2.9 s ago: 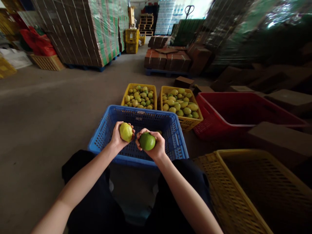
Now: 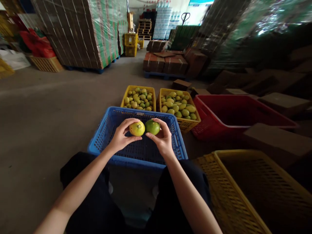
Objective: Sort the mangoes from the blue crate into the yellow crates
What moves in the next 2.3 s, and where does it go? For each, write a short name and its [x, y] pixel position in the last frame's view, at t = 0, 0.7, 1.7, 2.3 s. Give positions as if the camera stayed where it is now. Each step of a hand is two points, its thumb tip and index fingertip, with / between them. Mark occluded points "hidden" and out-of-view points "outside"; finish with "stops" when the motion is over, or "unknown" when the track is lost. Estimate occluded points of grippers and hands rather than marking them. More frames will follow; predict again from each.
yellow mango: [137, 129] [142, 136] [153, 130] [154, 128]
green mango: [153, 127] hidden [136, 127] [138, 129]
left hand: [141, 138]/[138, 121] [140, 128]/[143, 123] [141, 136]/[138, 120] [139, 134]/[139, 120]
right hand: [146, 134]/[154, 121] [147, 126]/[135, 134] [151, 129]/[150, 124] [147, 132]/[152, 121]

